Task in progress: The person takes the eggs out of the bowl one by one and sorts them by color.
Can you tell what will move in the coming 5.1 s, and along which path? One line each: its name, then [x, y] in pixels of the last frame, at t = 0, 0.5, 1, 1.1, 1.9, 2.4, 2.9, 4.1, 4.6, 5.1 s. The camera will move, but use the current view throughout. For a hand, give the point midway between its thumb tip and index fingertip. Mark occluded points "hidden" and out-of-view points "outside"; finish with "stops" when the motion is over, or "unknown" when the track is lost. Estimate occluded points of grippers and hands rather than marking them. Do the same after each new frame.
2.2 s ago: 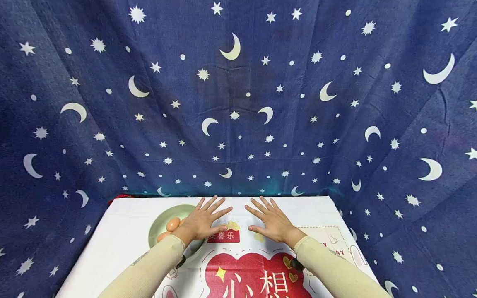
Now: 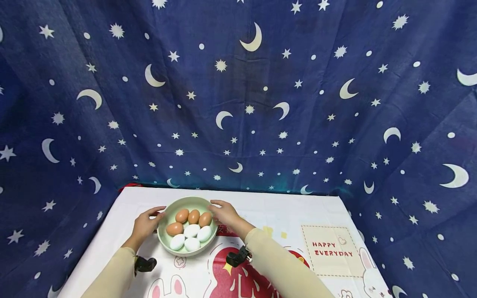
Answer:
brown egg: [205, 219] [205, 219] [203, 219] [203, 219] [200, 218] [199, 216] [201, 212] [223, 207] [232, 209] [244, 214]
right hand: [210, 205] [204, 208] [202, 214] [202, 217] [200, 219] [200, 214] [200, 211] [224, 206] [234, 207] [245, 212]

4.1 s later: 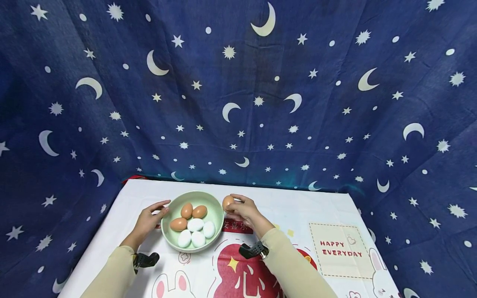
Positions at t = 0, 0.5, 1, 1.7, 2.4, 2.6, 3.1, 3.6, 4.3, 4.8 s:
brown egg: [229, 204] [238, 205] [250, 211] [254, 215] stops
right hand: [230, 203] [240, 203] [251, 209] [255, 213] [256, 211] [257, 208] [242, 195] [208, 197] [199, 206] [196, 210]

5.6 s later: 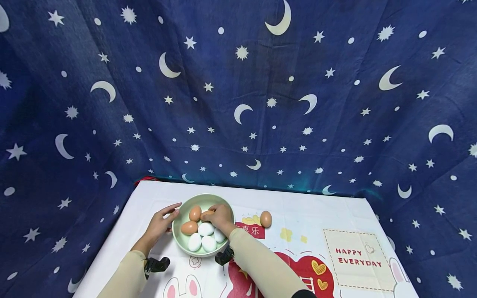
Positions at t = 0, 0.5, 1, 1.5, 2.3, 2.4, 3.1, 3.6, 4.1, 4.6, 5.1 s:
brown egg: [207, 215] [206, 214] [206, 212] [216, 211] [250, 212] [256, 211] [281, 216] [281, 219] stops
right hand: [206, 215] [206, 214] [205, 211] [215, 210] [250, 209] [256, 208] [283, 214] [284, 217] [284, 217] [283, 217] [280, 217]

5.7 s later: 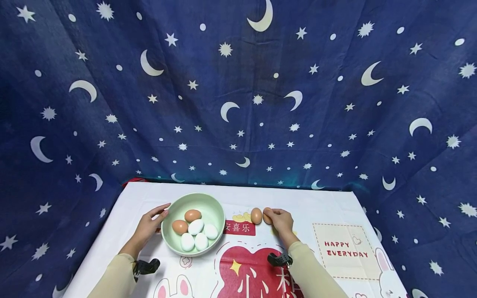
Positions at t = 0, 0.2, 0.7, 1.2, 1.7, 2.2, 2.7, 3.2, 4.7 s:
brown egg: [192, 215] [192, 215] [192, 215] [192, 215] [192, 215] [192, 215] [192, 215] [191, 216] [195, 205]
right hand: [270, 212] [270, 212] [270, 213] [271, 210] [237, 189] [196, 201] [193, 208] [192, 212] [195, 202]

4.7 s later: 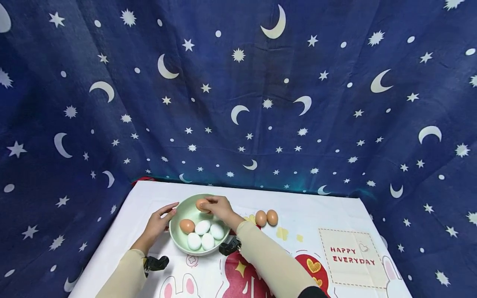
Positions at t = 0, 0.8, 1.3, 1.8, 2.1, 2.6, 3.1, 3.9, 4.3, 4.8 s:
brown egg: [203, 205] [252, 196] [279, 200] [286, 215] [286, 218] stops
right hand: [202, 202] [252, 192] [280, 197] [288, 211] [288, 215] [288, 216] [288, 216] [274, 193] [232, 190] [204, 205]

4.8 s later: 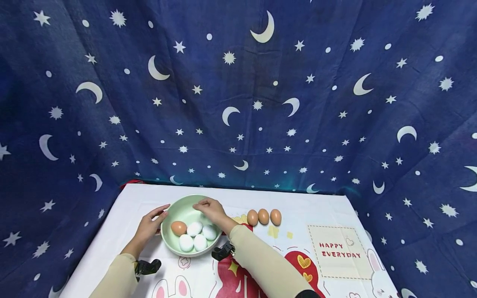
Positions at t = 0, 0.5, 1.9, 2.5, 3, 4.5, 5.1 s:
brown egg: [179, 228] [179, 228] [178, 226] [183, 219] [190, 209] [259, 212] [289, 214]
left hand: [168, 209] [168, 209] [168, 209] [168, 209] [168, 209] [165, 213] [163, 219]
right hand: [196, 206] [185, 214] [178, 228] [182, 219] [188, 210] [261, 212] [292, 214]

